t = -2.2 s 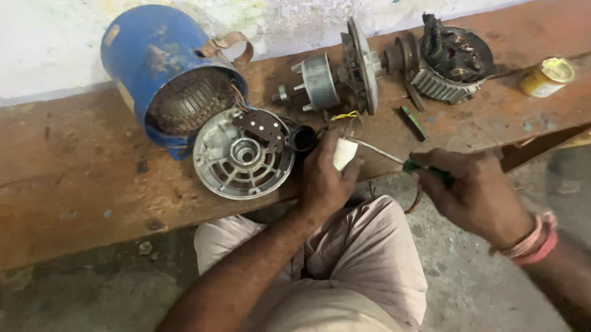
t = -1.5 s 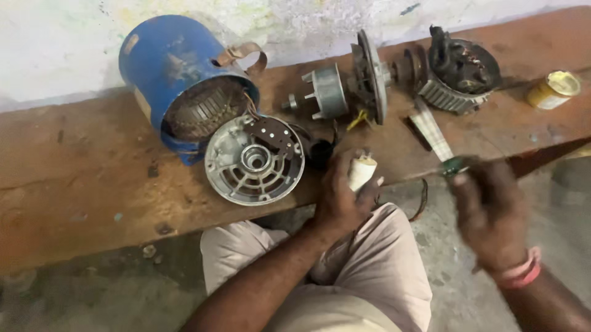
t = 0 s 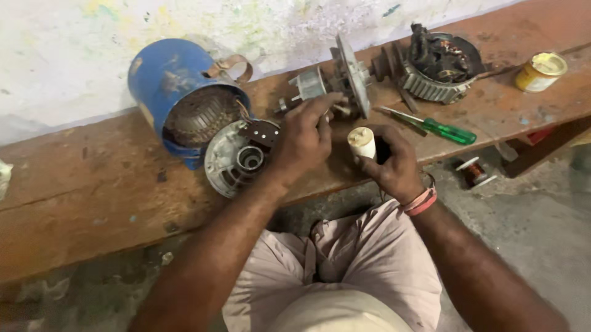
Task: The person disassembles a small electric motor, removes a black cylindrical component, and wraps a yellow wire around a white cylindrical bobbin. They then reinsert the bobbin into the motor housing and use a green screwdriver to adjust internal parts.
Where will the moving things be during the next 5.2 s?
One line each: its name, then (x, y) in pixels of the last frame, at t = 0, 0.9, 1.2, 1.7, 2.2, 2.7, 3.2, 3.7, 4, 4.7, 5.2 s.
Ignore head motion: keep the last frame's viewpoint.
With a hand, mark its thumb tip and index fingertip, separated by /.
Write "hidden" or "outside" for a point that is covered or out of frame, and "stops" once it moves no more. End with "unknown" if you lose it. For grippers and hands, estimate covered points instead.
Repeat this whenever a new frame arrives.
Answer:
white cylindrical capacitor: (363, 145) (356, 148) stops
left hand: (322, 120)/(337, 96) (335, 126)/(339, 119) (336, 129)/(340, 118) (334, 127)/(336, 120) (335, 129)/(336, 121) (340, 129)/(340, 121) (338, 126)/(326, 114) (334, 117)/(330, 102) (323, 119)/(321, 113) (325, 131)/(323, 132) (331, 140)/(346, 108)
right hand: (357, 158)/(363, 130) (352, 162)/(352, 132) (351, 161)/(352, 133) (350, 160)/(349, 128) (344, 159)/(346, 127) (343, 160)/(348, 129) stops

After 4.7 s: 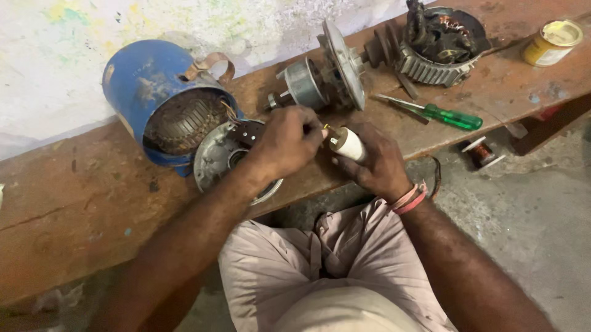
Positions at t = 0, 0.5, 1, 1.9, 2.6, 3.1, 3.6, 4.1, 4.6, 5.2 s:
left hand: (319, 131)/(317, 132) (323, 142)/(337, 108) (335, 148)/(341, 130) (323, 158)/(339, 138) (318, 129)/(321, 123) (315, 130)/(320, 123) (317, 133)/(323, 125) (319, 137)/(326, 133) (320, 141)/(319, 140) (324, 145)/(323, 142)

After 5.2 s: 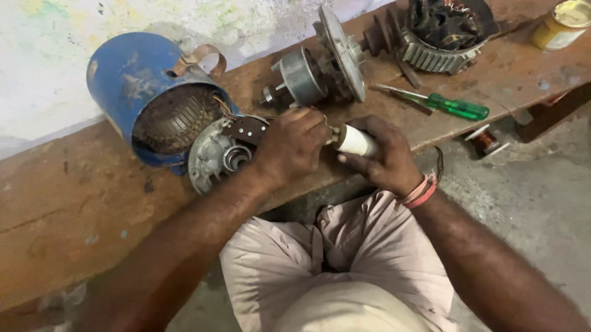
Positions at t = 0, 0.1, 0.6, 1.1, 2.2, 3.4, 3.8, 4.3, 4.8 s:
white cylindrical capacitor: (356, 142) (357, 141) (356, 142) (357, 142) (370, 134) (388, 152) (379, 134) (355, 136) (359, 132)
black cylindrical cap: hidden hidden hidden hidden (318, 128) (342, 137) (347, 133) (340, 137) (341, 141)
yellow wire leads: (326, 121) (325, 120) (321, 117) (323, 119) (338, 111) (343, 137) hidden hidden hidden
left hand: (323, 140)/(322, 137) (321, 144)/(322, 140) (320, 140)/(325, 130) (324, 149)/(326, 138) (331, 143)/(311, 97) (353, 141)/(331, 119) (345, 145)/(339, 114) (344, 142)/(342, 117) (359, 147)/(344, 114)
right hand: (343, 157)/(350, 128) (343, 158)/(350, 129) (343, 160)/(350, 129) (343, 161)/(350, 132) (361, 152)/(367, 121) (377, 168)/(379, 130) (371, 150)/(374, 117) (348, 154)/(349, 123) (360, 149)/(356, 116)

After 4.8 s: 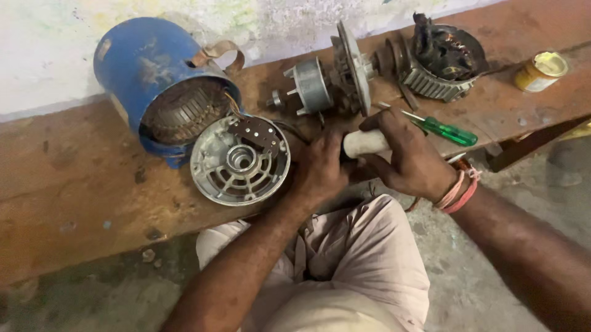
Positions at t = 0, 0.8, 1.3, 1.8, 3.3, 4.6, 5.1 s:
white cylindrical capacitor: (366, 143) (361, 147) (352, 170) (357, 157) (346, 157) (353, 140) (353, 140)
black cylindrical cap: (344, 150) (339, 148) (340, 141) (351, 124) (336, 127) hidden (341, 113)
metal rotor assembly with end plate and pulley: (339, 77) (339, 77) (339, 77) (339, 77) (339, 77) (339, 75) (329, 60)
left hand: (360, 158)/(350, 125) (348, 157)/(346, 130) (345, 151)/(334, 119) (352, 194)/(332, 118) (358, 187)/(317, 112) (226, 178)/(191, 152) (222, 174)/(220, 161)
right hand: (364, 159)/(365, 128) (358, 170)/(359, 136) (347, 197)/(347, 127) (346, 189)/(357, 111) (366, 151)/(340, 109) (338, 111)/(372, 72) (356, 77)/(361, 59)

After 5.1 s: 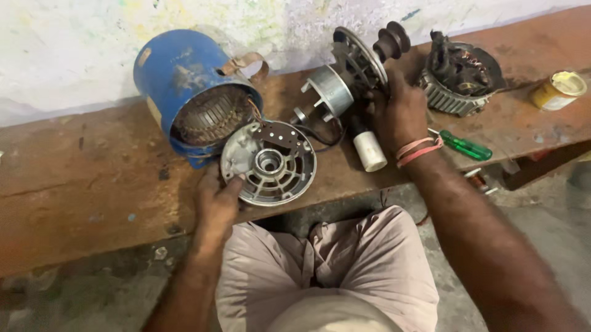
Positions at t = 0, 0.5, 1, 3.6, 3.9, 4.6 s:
white cylindrical capacitor: (369, 151) (369, 151) (369, 151) (369, 151) (369, 151) (377, 140)
metal rotor assembly with end plate and pulley: (351, 74) (353, 73) (348, 78) hidden (419, 43) (422, 40)
blue motor housing: (197, 95) (197, 95) (197, 95) (197, 95) (197, 95) (209, 96)
finned stator with dark windings: (460, 77) (460, 77) (460, 77) (478, 70) (489, 61) (491, 68)
left hand: (242, 176)/(241, 164) (218, 184)/(203, 170) (244, 190)/(233, 166) unknown
right hand: (377, 91)/(383, 75) (378, 83)/(384, 50) (337, 36)/(357, 33) (451, 99)/(456, 78) (457, 86)/(469, 73) (376, 156)/(383, 130)

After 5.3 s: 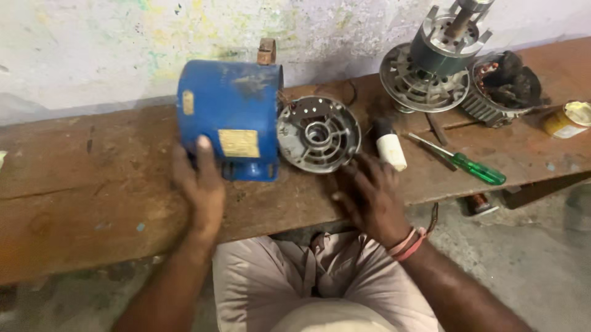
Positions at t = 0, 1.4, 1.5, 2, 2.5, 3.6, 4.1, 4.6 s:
round silver motor end cover: (318, 135) (251, 101) stops
blue motor housing: (230, 118) (311, 140) (309, 141) (319, 138) (314, 134) (320, 138) (321, 139) (317, 137)
left hand: (202, 142)/(202, 140) (262, 67)/(248, 46) (291, 67)/(271, 31) (323, 82)/(286, 90) (314, 76)/(277, 87) (359, 87)/(338, 70) stops
right hand: (339, 194)/(346, 163) (347, 183)/(365, 126) (335, 183)/(361, 129) (352, 154)/(358, 104) (437, 160)/(446, 162) (323, 173)/(318, 161) (315, 181)/(317, 174) (314, 181)/(313, 170)

